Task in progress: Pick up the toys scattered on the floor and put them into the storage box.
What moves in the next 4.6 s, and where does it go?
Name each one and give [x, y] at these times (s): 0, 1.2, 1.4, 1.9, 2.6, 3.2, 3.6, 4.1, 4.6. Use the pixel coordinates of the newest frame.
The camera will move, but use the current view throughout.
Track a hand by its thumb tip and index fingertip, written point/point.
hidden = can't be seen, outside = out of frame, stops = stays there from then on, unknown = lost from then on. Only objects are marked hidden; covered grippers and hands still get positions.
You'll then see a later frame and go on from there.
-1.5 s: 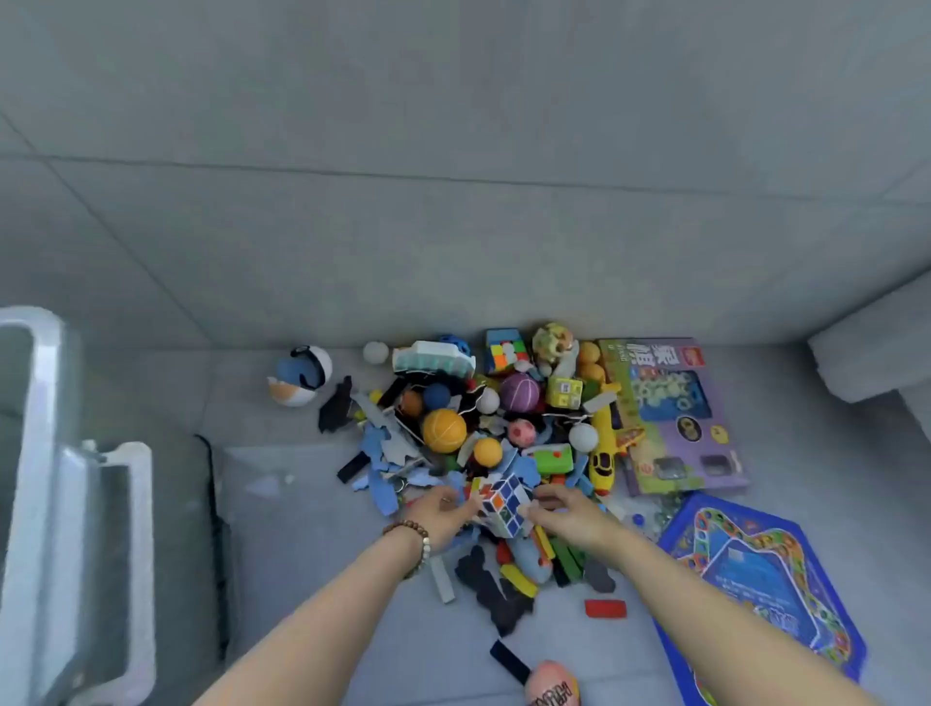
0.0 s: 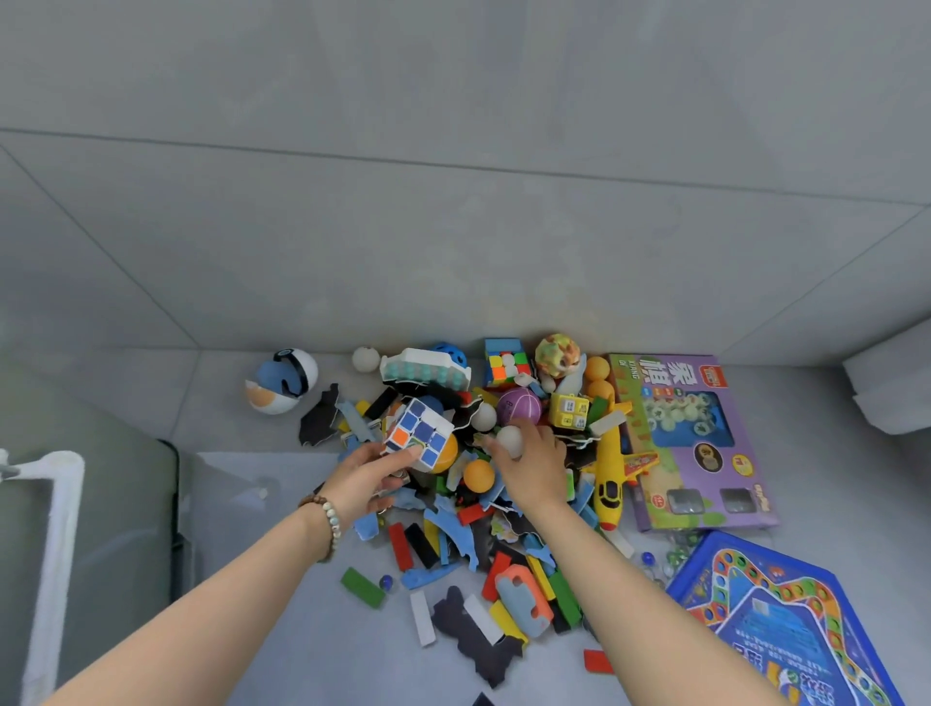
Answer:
white-edged puzzle cube: [419, 434] outside outside outside stops
white ping-pong ball: [509, 441] [8, 175] outside outside outside stops
right hand: [488, 437]/[509, 431] outside unknown

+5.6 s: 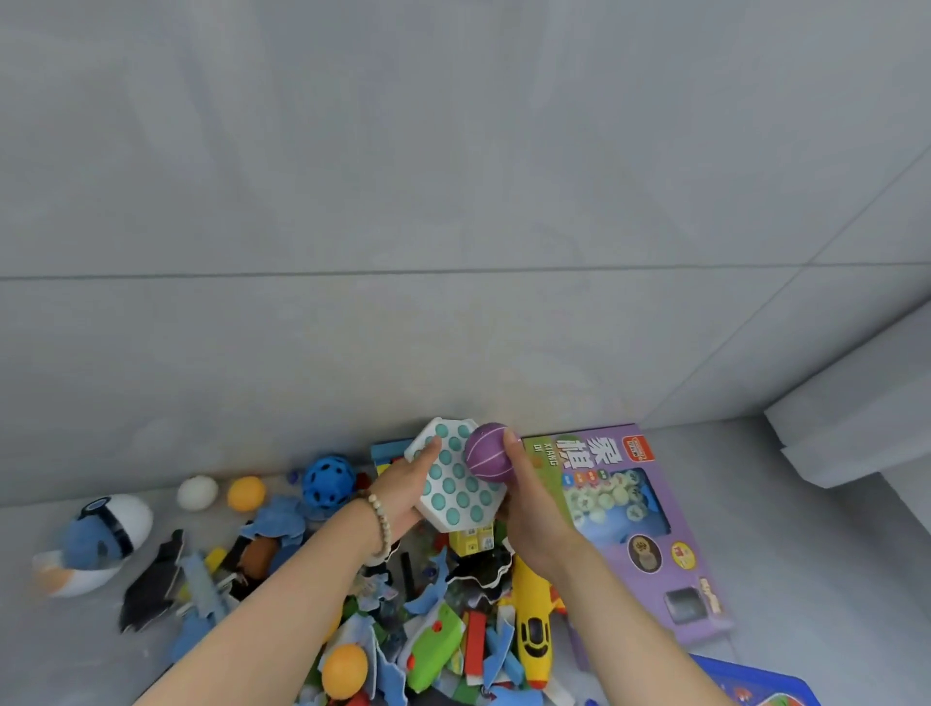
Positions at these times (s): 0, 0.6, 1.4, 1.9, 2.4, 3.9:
white and teal pop-it toy: [455, 476] [269, 385] outside outside stops
orange mini basketball: [308, 609] [308, 609] [308, 609] [308, 609] [308, 609] [193, 536]
orange ping-pong ball: [345, 671] [345, 671] [345, 671] [345, 671] [345, 671] [340, 621]
left hand: [441, 442]/[458, 455] [169, 313]/[250, 360] outside unknown
right hand: [496, 440]/[467, 446] [188, 159]/[250, 285] unknown

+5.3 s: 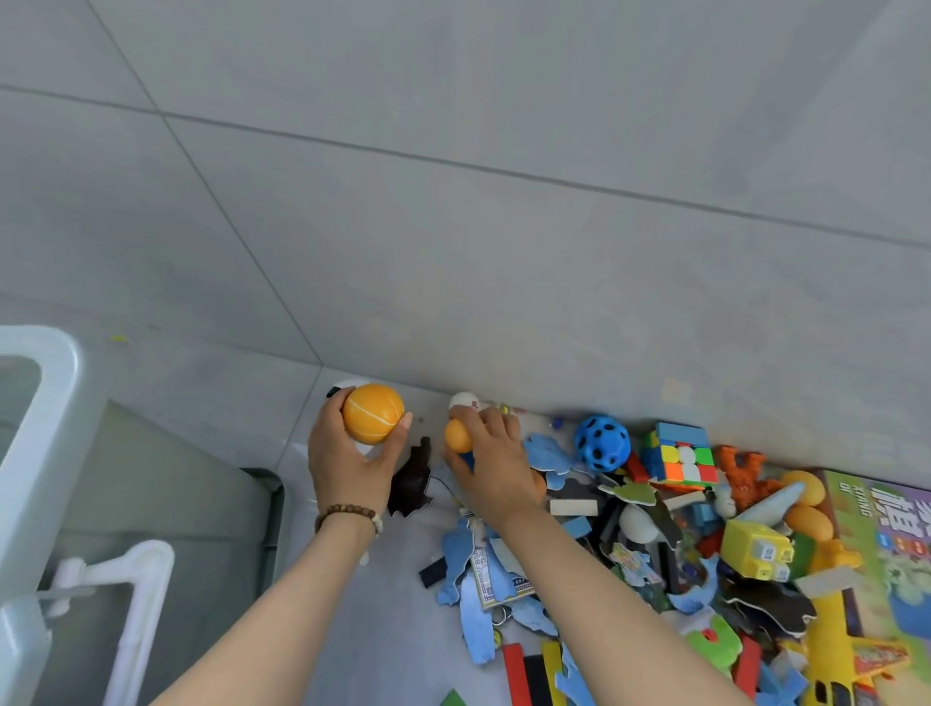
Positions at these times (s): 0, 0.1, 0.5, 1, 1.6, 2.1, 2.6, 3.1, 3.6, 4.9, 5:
orange mini basketball: [374, 413] [375, 414] [382, 418] [402, 439] [262, 245] outside outside stops
orange ping-pong ball: [460, 434] [463, 434] [466, 445] [516, 417] hidden outside outside stops
blue and white capsule ball: [385, 426] [385, 426] [385, 426] [385, 426] [385, 426] [385, 426] [385, 426] [385, 426] [388, 419] [394, 405] [426, 406]
white ping-pong ball: [464, 403] [464, 403] [464, 403] [464, 403] [464, 403] [464, 403] [464, 403] [464, 403] [464, 403] [495, 429] [559, 421]
left hand: [411, 415]/[362, 389] [412, 416]/[363, 389] [419, 425]/[369, 394] [435, 455]/[391, 412] [151, 332]/[32, 94] outside outside unknown
right hand: [444, 443]/[449, 411] [448, 446]/[455, 412] [447, 455]/[458, 425] [484, 414]/[501, 406] unknown

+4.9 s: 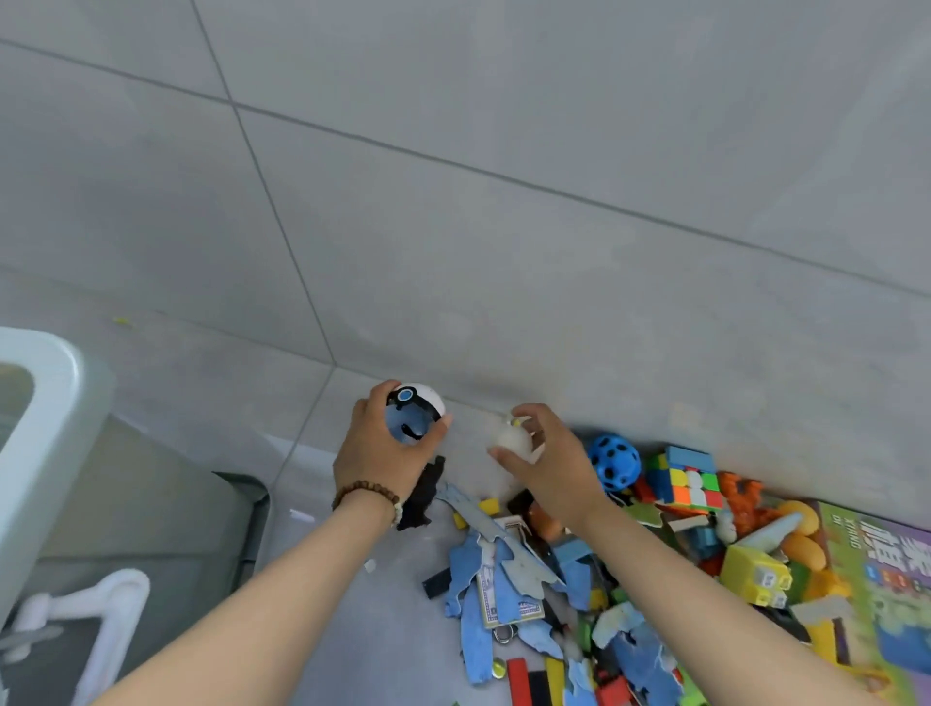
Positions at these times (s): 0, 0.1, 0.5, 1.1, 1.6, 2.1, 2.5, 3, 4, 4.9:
blue and white capsule ball: [413, 412] [446, 415] [508, 438] [520, 436] hidden outside outside stops
white ping-pong ball: [514, 443] [578, 439] [596, 473] [641, 461] hidden outside hidden hidden hidden hidden
blue ball with black holes: [612, 461] [614, 462] [622, 465] [665, 456] hidden hidden hidden hidden hidden hidden
yellow toy airplane: [823, 619] [823, 619] [823, 619] [823, 619] [823, 619] [823, 619] [823, 619] [823, 619] [823, 619] [802, 663]
left hand: [444, 413]/[402, 382] [479, 418]/[438, 384] [545, 441]/[502, 405] [564, 452]/[525, 407] unknown
right hand: [491, 445]/[508, 413] [557, 446]/[581, 411] [579, 478]/[595, 452] [620, 462]/[631, 446] unknown

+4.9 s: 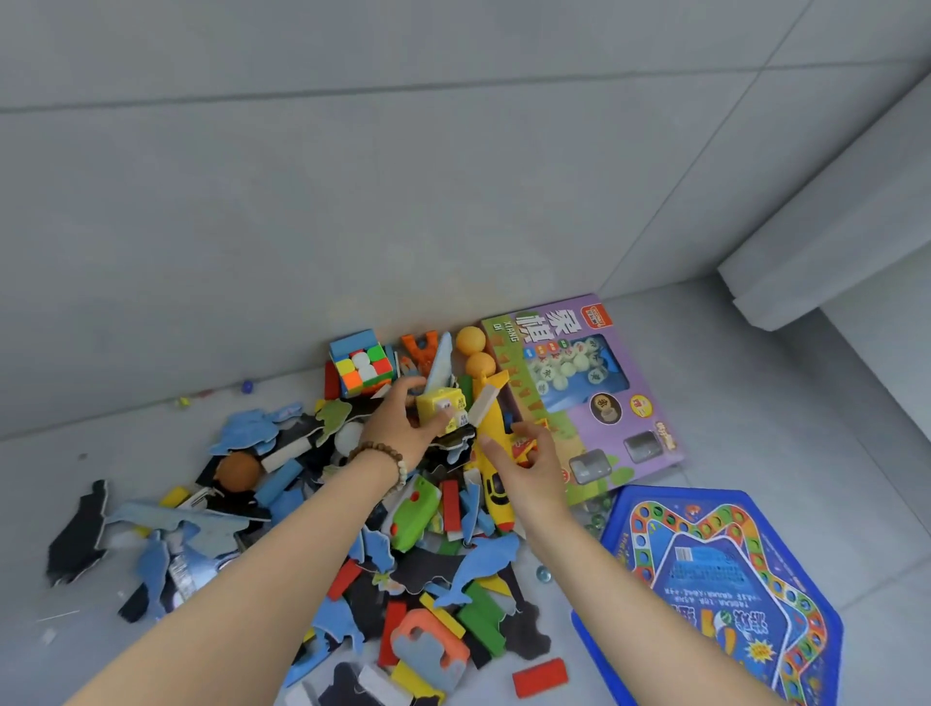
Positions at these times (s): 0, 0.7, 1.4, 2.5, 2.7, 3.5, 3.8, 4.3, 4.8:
yellow toy cube: [441, 409] [427, 391] hidden outside stops
yellow toy airplane: [495, 451] [485, 417] hidden outside stops
orange ping-pong ball: [470, 341] [470, 341] [470, 341] [470, 341] [470, 341] [470, 341] [469, 345] [459, 365] [458, 363]
orange ping-pong ball: [480, 365] [480, 365] [480, 365] [480, 365] [480, 365] [480, 365] [471, 373] [456, 386] hidden
left hand: [450, 404]/[428, 379] [419, 385]/[413, 372] unknown
right hand: [481, 431]/[506, 422] [478, 383]/[488, 363] unknown

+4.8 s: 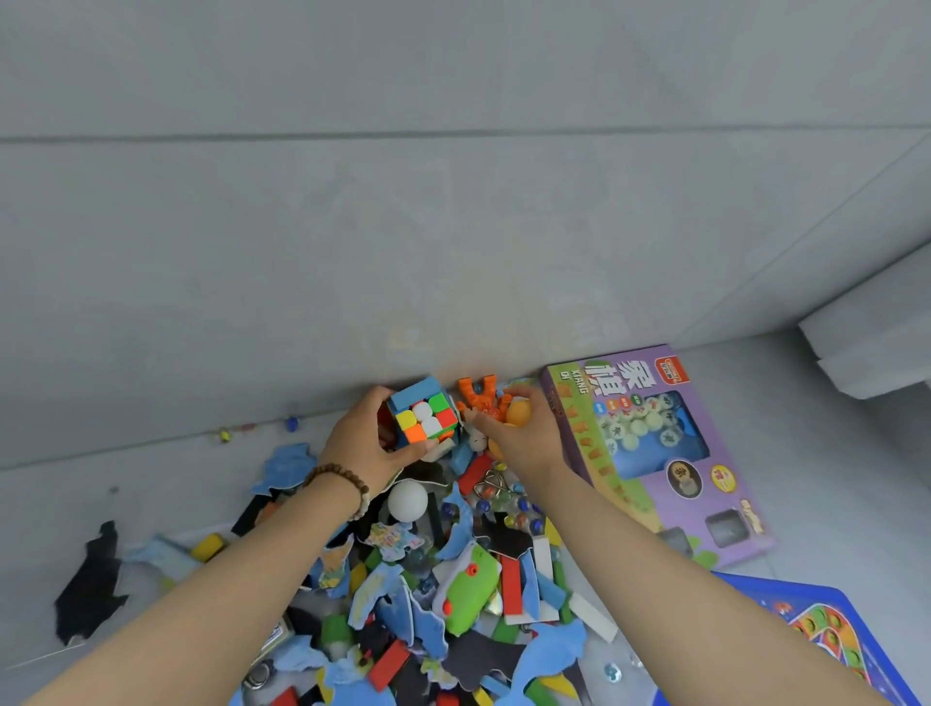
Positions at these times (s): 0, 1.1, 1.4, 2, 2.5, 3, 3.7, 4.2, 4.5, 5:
brown ball: [272, 531] [272, 531] [272, 531] [272, 531] [272, 531] [272, 531] [275, 525] [287, 516] [253, 509] hidden
white ping-pong ball: [407, 501] [407, 501] [407, 501] [407, 501] [407, 501] [407, 501] [409, 499] [402, 496] [403, 491] [297, 511]

